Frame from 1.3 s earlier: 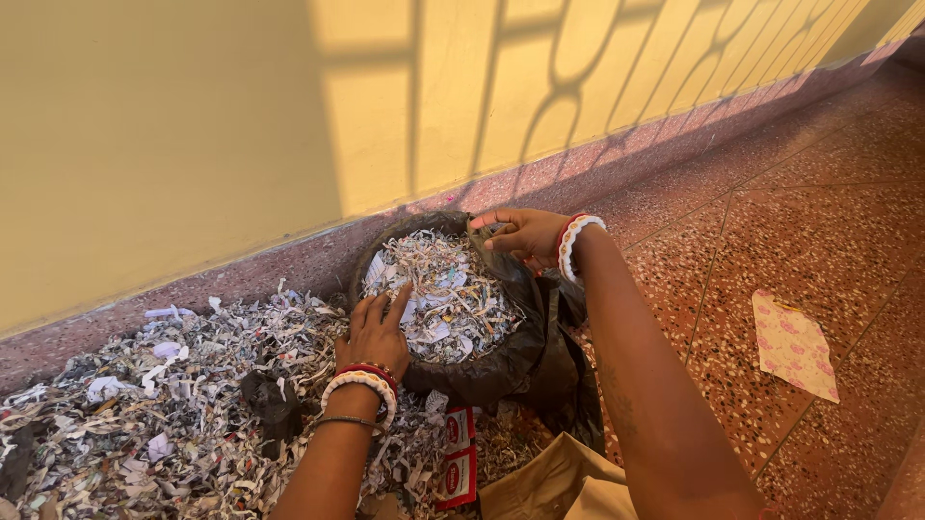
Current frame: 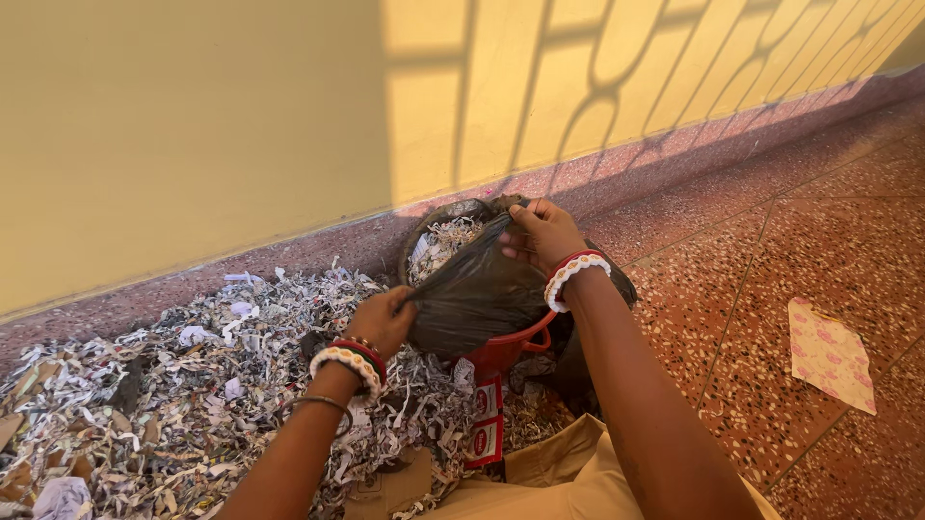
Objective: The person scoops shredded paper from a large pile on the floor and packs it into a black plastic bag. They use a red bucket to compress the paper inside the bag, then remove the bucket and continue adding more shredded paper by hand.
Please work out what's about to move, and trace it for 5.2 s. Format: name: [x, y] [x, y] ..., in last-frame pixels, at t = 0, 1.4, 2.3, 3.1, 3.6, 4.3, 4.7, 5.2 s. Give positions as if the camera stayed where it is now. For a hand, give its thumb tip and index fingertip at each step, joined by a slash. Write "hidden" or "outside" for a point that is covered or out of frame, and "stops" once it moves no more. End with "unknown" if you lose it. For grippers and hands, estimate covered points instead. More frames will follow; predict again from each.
black plastic bag filled with shredded paper: [470, 282] [478, 281] [462, 279] [467, 280] [470, 284] [477, 284] [464, 274] [486, 248]
left hand: [417, 301]/[420, 296] [441, 241]/[462, 214] [428, 270]/[429, 253] [456, 336]/[457, 311] [419, 329]/[442, 298] [463, 243]/[457, 232] [431, 299]/[414, 254] [406, 308]/[397, 267]
right hand: [513, 207]/[519, 219] [506, 227]/[490, 224] [479, 261]/[470, 254] [482, 236]/[493, 201] [500, 219]/[508, 227] [491, 284]/[481, 263] [506, 281]/[513, 279] [566, 218]/[567, 220]

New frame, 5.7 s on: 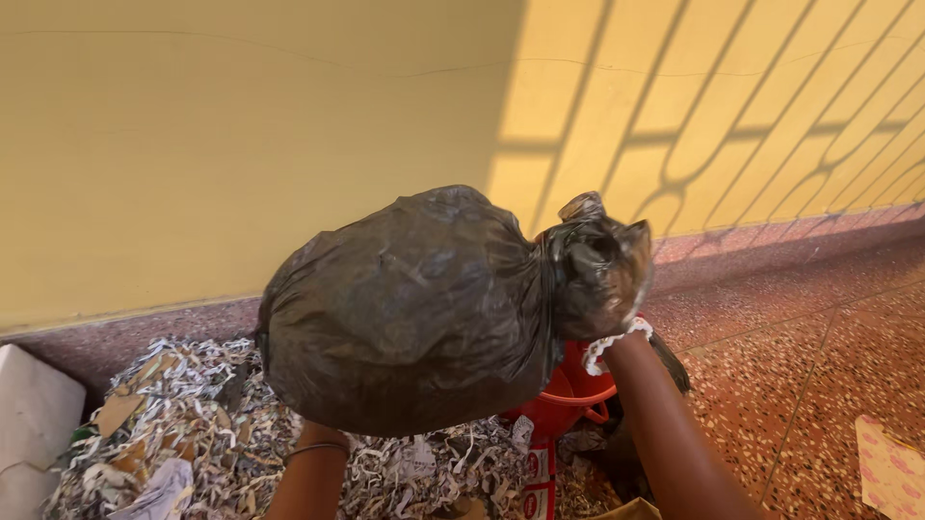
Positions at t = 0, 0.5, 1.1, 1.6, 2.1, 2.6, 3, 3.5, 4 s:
black plastic bag filled with shredded paper: [419, 311] [146, 397] outside outside outside outside outside hidden hidden
left hand: [328, 306]/[359, 292] outside outside outside outside [2, 414]/outside [192, 367]/[123, 318] [330, 364]/[288, 311] [461, 351]/[436, 300]
right hand: [576, 245]/[582, 235] [280, 334]/[260, 307] outside outside outside [8, 423]/[30, 366] [190, 363]/[204, 315] [333, 355]/[338, 309] [490, 355]/[491, 315]

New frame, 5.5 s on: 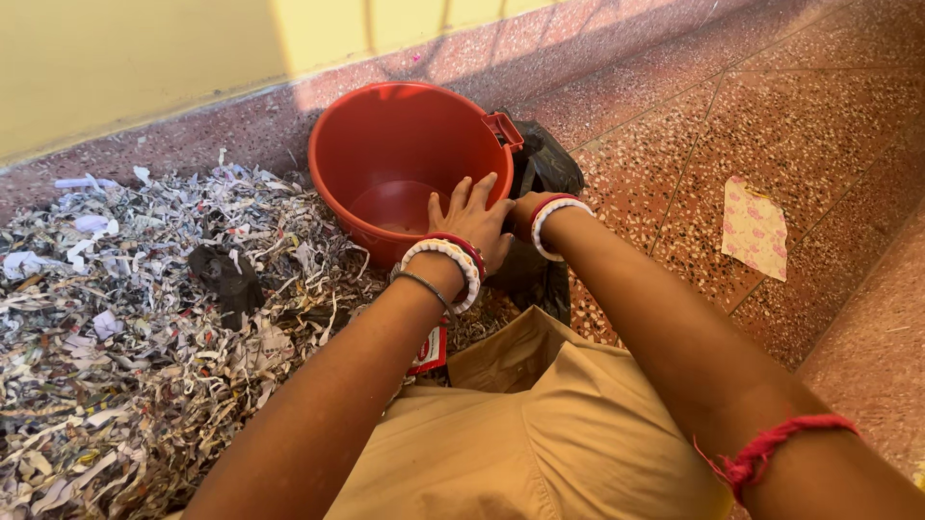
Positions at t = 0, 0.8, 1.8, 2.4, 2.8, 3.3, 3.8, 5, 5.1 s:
empty black plastic bag: [535, 274] [540, 244] [508, 158] [435, 178] [278, 221] outside [165, 177] outside outside
left hand: [503, 243]/[506, 203] [523, 202]/[519, 185] [473, 155]/[477, 148] [337, 51]/[357, 75] outside outside [141, 247]/[171, 253] outside outside
right hand: [515, 228]/[512, 223] [564, 145]/[560, 145] [533, 64]/[527, 61] [455, 183]/[449, 135] [367, 195]/[376, 153] [109, 80]/[172, 122] [350, 62]/[349, 63] outside outside

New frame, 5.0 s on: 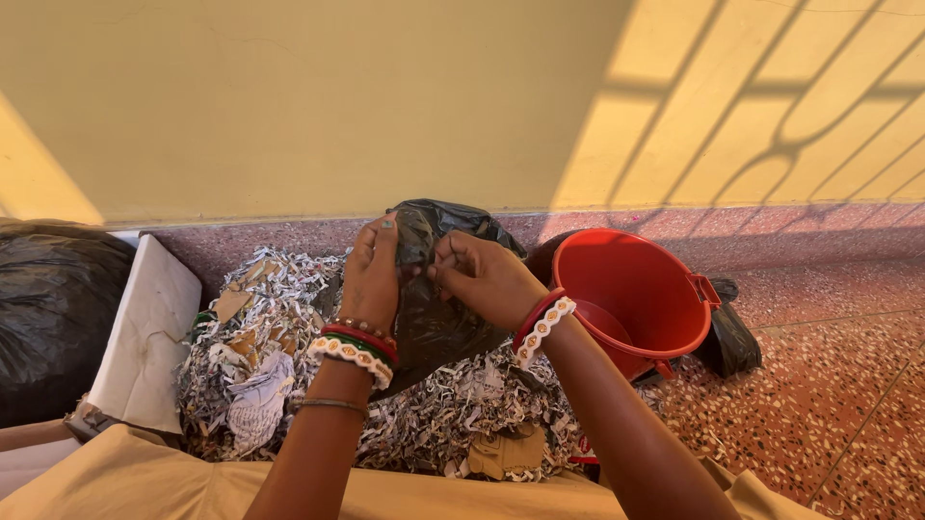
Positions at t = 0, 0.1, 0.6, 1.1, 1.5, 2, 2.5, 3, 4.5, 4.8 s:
empty black plastic bag: [434, 296] [435, 294] [435, 305] [421, 308] [420, 306] [417, 307] [426, 310] [456, 307] [404, 299] [410, 301]
left hand: [386, 218]/[406, 217] [376, 238]/[400, 233] [401, 289]/[411, 278] [364, 286]/[368, 276] [371, 287]/[369, 282] [357, 286]/[362, 284] [382, 288]/[385, 282] [432, 305]/[426, 267] [366, 261]/[388, 275] [372, 257]/[399, 278]
right hand: [430, 270]/[436, 270] [440, 260]/[442, 263] [424, 272]/[428, 274] [418, 264]/[414, 272] [401, 286]/[414, 284] [422, 262]/[422, 273] [410, 276]/[411, 277] [451, 232]/[437, 236] [424, 289]/[408, 241] [432, 257]/[425, 252]

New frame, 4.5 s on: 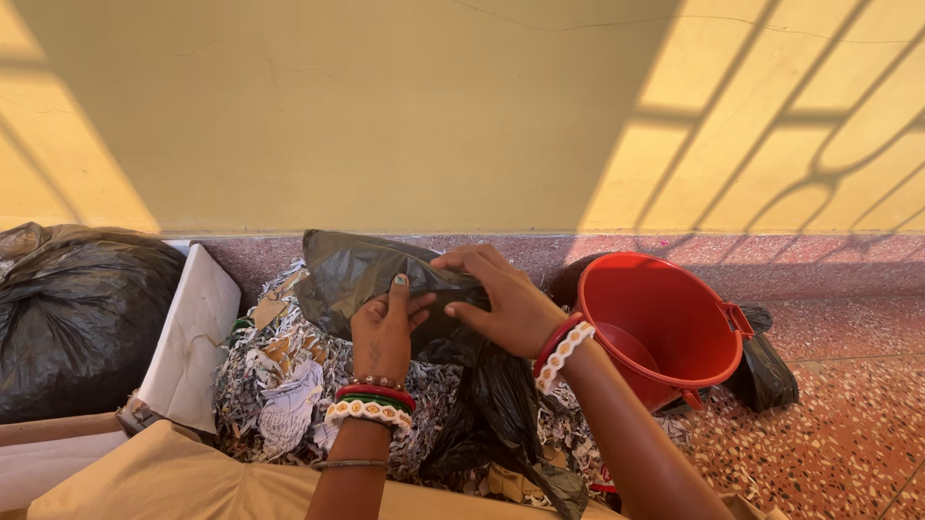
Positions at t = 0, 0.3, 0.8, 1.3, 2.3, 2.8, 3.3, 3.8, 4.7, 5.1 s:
empty black plastic bag: [434, 318] [440, 320] [434, 313] [430, 309] [430, 284] [431, 285] [429, 273] [437, 256] [431, 274] [412, 265]
left hand: [399, 280]/[418, 293] [405, 277]/[429, 297] [404, 291]/[415, 291] [381, 304]/[396, 301] [418, 295]/[435, 293] [378, 270]/[370, 292] [460, 311]/[469, 314] [375, 268]/[377, 269] [429, 305]/[433, 306] [412, 294]/[412, 315]
right hand: [454, 309]/[441, 263] [463, 279]/[457, 273] [465, 273]/[464, 282] [499, 249]/[488, 253] [456, 288]/[464, 264] [486, 258]/[476, 262] [495, 246]/[478, 243] [571, 219]/[555, 211] [496, 283]/[465, 252] [454, 283]/[454, 270]

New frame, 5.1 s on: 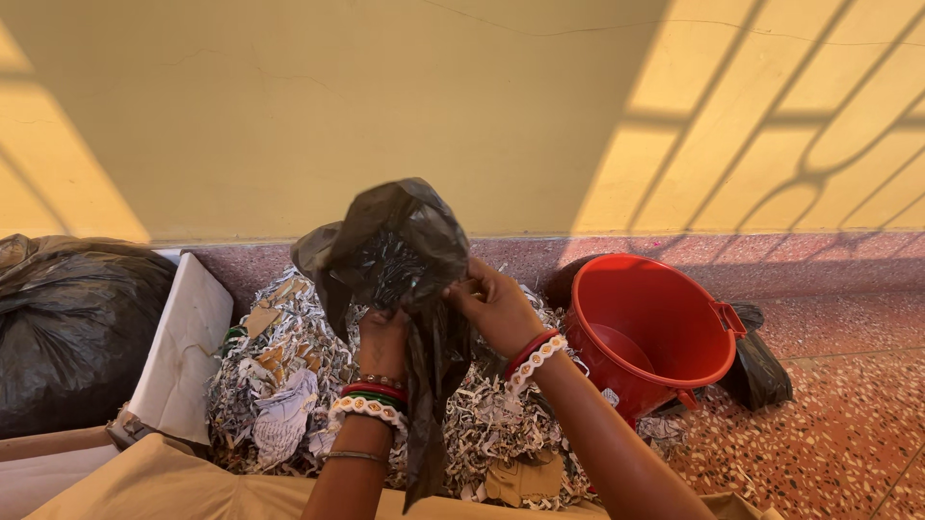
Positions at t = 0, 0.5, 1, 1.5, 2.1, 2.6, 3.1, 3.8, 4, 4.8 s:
empty black plastic bag: [405, 274] [397, 274] [409, 291] [409, 294] [381, 280] [385, 310] [419, 319] [379, 305] [372, 298] [420, 304]
left hand: [406, 303]/[406, 323] [303, 276]/[325, 282] [310, 296]/[333, 291] [346, 297]/[384, 290] [328, 307]/[328, 295] [330, 297]/[362, 300] [323, 295]/[368, 298] [319, 300]/[353, 300] [301, 311]/[333, 316] [348, 316]/[348, 318]
right hand: [447, 292]/[447, 279] [513, 247]/[509, 244] [492, 259]/[499, 228] [466, 302]/[453, 282] [493, 266]/[499, 269] [456, 286]/[450, 291] [496, 260]/[494, 263] [450, 289]/[457, 268] [444, 312]/[433, 308] [467, 285]/[473, 288]

